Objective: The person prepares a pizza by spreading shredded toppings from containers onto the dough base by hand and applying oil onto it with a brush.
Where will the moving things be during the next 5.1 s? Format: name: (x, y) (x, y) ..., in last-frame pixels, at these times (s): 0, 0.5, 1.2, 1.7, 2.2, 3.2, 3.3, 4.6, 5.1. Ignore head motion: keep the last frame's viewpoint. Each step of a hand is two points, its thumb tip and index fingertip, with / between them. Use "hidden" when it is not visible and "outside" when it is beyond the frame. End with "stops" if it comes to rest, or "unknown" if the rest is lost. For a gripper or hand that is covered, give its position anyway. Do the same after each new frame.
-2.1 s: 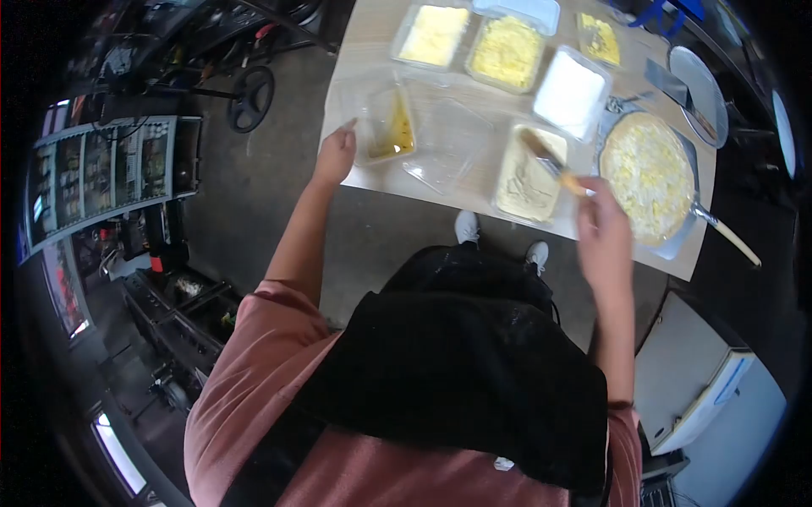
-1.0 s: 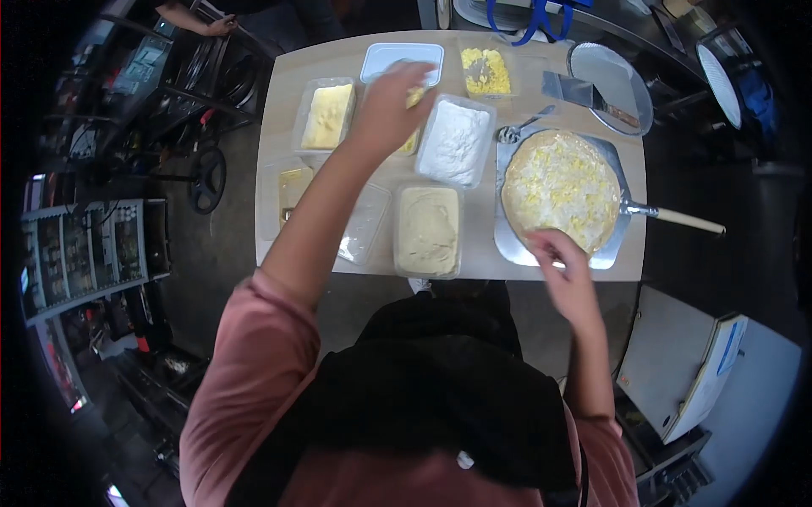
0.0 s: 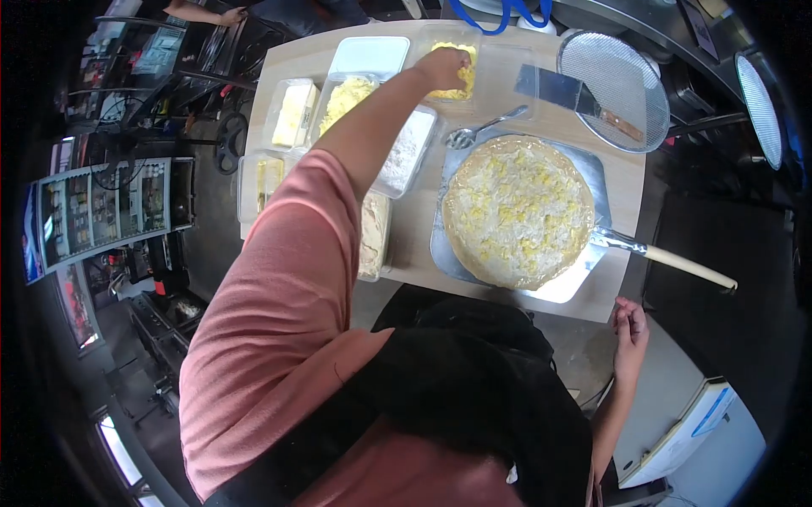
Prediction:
handful of shredded yellow cheese: hidden hidden (452, 62) (439, 60) (533, 160) (542, 167) (539, 165) (478, 206) (473, 204)
left hand: (460, 88)/(464, 67) (463, 87)/(468, 64) (453, 76)/(449, 53) (450, 59)/(441, 51) (533, 157)/(538, 144) (537, 179)/(529, 159) (534, 179)/(525, 160) (476, 218)/(476, 204) (476, 213)/(474, 202)
right hand: (621, 310)/(617, 305) (609, 308)/(604, 304) (597, 282)/(591, 275) (599, 282)/(592, 274) (556, 192)/(547, 178) (559, 175)/(557, 173) (558, 176)/(557, 174) (480, 226)/(486, 208) (495, 232)/(497, 223)

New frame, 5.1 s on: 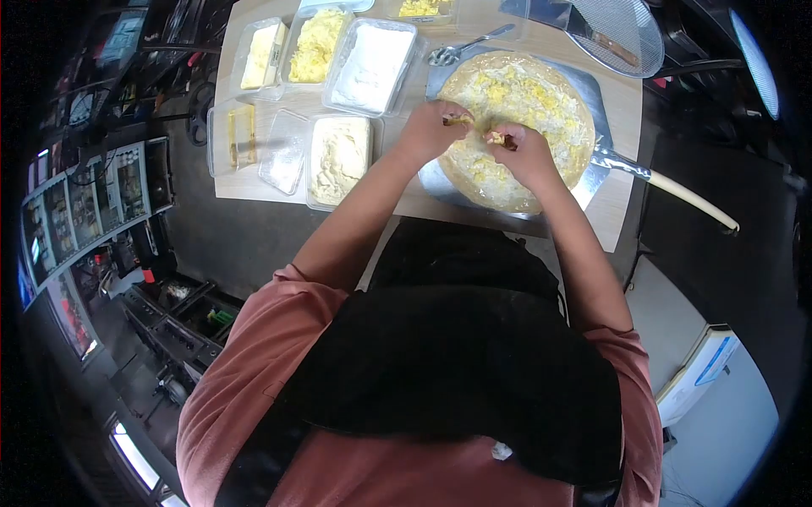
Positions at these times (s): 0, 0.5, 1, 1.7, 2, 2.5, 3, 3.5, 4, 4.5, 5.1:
handful of shredded yellow cheese: (462, 119) (479, 93) (472, 138) (532, 140) (559, 144) (572, 125) (530, 121) (485, 152) (475, 157) (484, 162) (528, 174)
left hand: (466, 128)/(463, 118) (481, 101)/(483, 93) (476, 145)/(483, 135) (526, 148)/(534, 139) (549, 153)/(561, 146) (562, 122)/(571, 123) (528, 140)/(532, 125) (486, 165)/(489, 148) (474, 168)/(478, 155) (487, 167)/(489, 154) (524, 181)/(530, 166)
right hand: (490, 147)/(490, 139) (489, 144)/(485, 136) (548, 148)/(543, 138) (567, 126)/(557, 118) (588, 133)/(578, 124) (582, 152)/(574, 142) (529, 55)/(522, 48) outside outside (552, 163)/(552, 157) (557, 183)/(557, 173)

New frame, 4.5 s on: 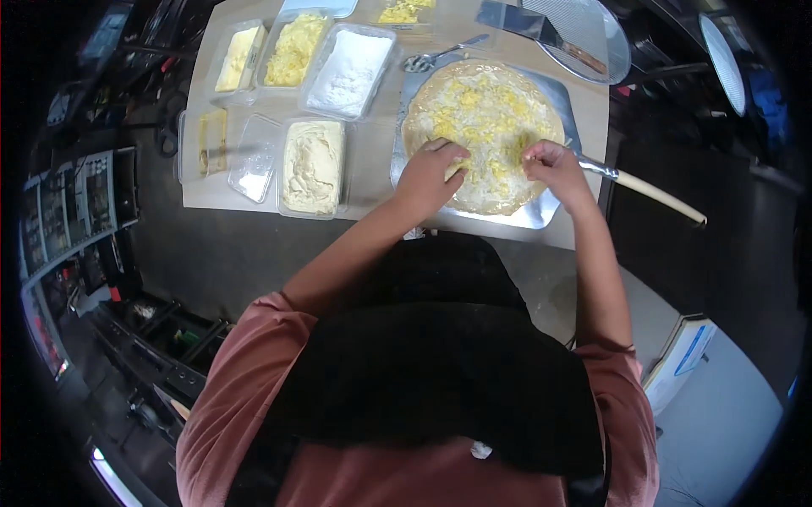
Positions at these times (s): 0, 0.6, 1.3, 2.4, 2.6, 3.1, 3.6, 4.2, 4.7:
handful of shredded yellow cheese: (459, 165) (502, 176) (516, 184) (451, 198) (463, 197) (452, 191) (449, 181) (432, 135) (424, 146)
left hand: (462, 170)/(464, 157) (498, 183)/(503, 169) (517, 189)/(518, 181) (455, 199)/(456, 187) (461, 208)/(463, 190) (448, 200)/(453, 189) (440, 192)/(443, 180) (430, 141)/(430, 131) (432, 151)/(425, 141)
right hand: (524, 165)/(524, 160) (530, 185)/(529, 175) (543, 159)/(540, 151) (494, 201)/(491, 193) (485, 200)/(481, 192) (475, 192)/(472, 182) (472, 192)/(472, 181) (483, 154)/(486, 152) (476, 93)/(471, 82)

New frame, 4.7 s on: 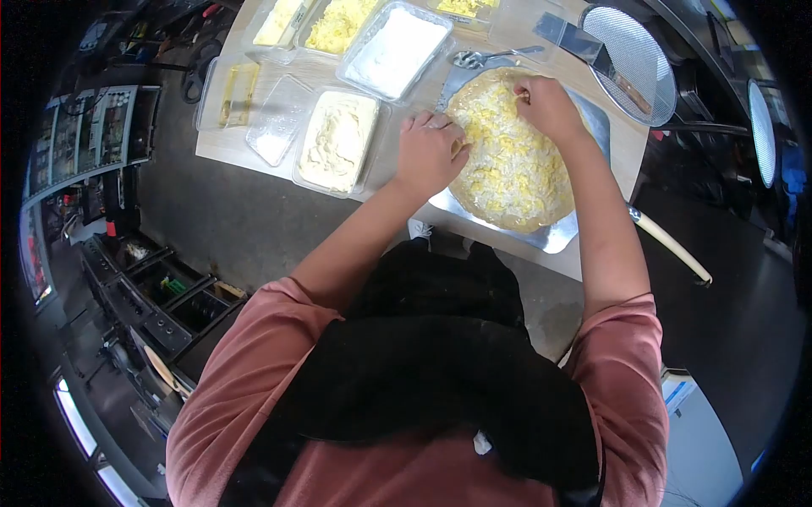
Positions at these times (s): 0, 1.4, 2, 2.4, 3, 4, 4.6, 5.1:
handful of shredded yellow cheese: (458, 144) (512, 127) (501, 109) (510, 101) hidden hidden hidden hidden
left hand: (465, 151)/(459, 139) (512, 137)/(511, 128) (506, 117)/(503, 108) (505, 103)/(506, 93) (517, 122)/(527, 114) (535, 113)/(544, 103) (533, 96)/(538, 94) (533, 101)/(535, 98)
right hand: (521, 103)/(518, 91) (531, 91)/(530, 86) (522, 84)/(521, 79) (529, 118)/(527, 113) (583, 132)/(577, 122) (567, 112)/(569, 110) (563, 103)/(557, 100) (563, 112)/(559, 104)

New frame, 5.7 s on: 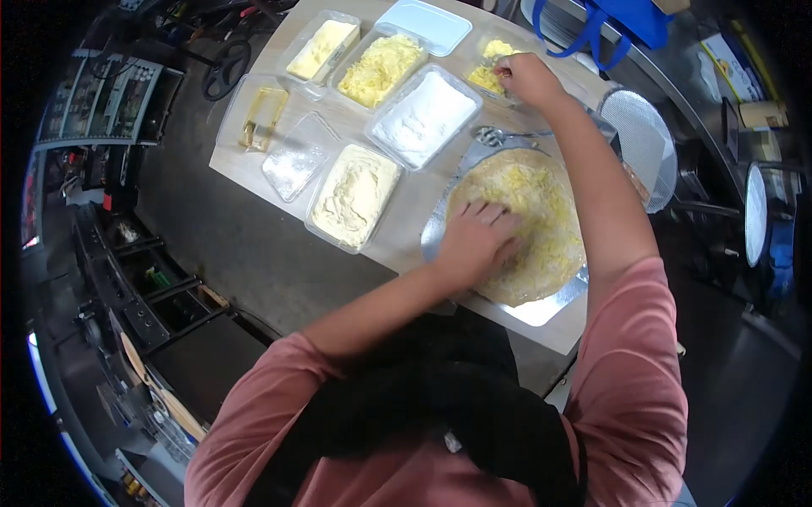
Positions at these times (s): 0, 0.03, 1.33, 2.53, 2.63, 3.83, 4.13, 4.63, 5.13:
pinch of shredded yellow cheese: hidden hidden hidden hidden hidden (500, 62) (511, 56) (503, 215) (483, 197)
left hand: (510, 244)/(515, 221) (502, 252)/(508, 230) (443, 280)/(447, 267) (464, 260)/(480, 243) (462, 265)/(480, 247) (339, 329)/(339, 315) (374, 304)/(379, 288) (427, 248)/(431, 221) (428, 248)/(431, 217)
right hand: (506, 83)/(500, 74) (501, 81)/(494, 72) (571, 205)/(573, 198) (547, 265)/(548, 254) (572, 249)/(571, 239) (499, 73)/(496, 64) (514, 45)/(510, 49) (504, 205)/(497, 198) (477, 200)/(481, 200)

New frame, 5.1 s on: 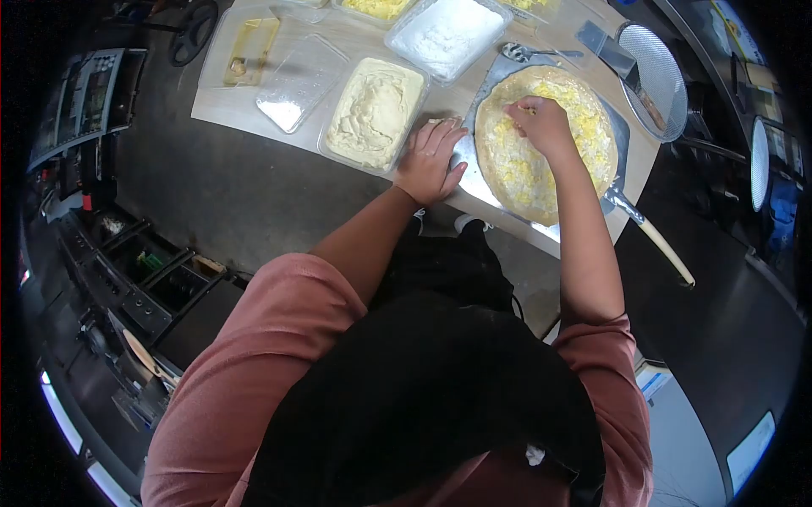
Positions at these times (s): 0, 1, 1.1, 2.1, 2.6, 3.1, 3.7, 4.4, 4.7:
pinch of shredded yellow cheese: (515, 112) (531, 150) (525, 151) (558, 203) (583, 204) (604, 184) (615, 151) (613, 145) (607, 127)
right hand: (510, 114)/(513, 115) (519, 152)/(524, 148) (514, 152)/(520, 148) (557, 206)/(558, 198) (582, 206)/(582, 199) (600, 187)/(605, 182) (611, 154)/(613, 148) (612, 150)/(613, 142) (606, 127)/(607, 124)

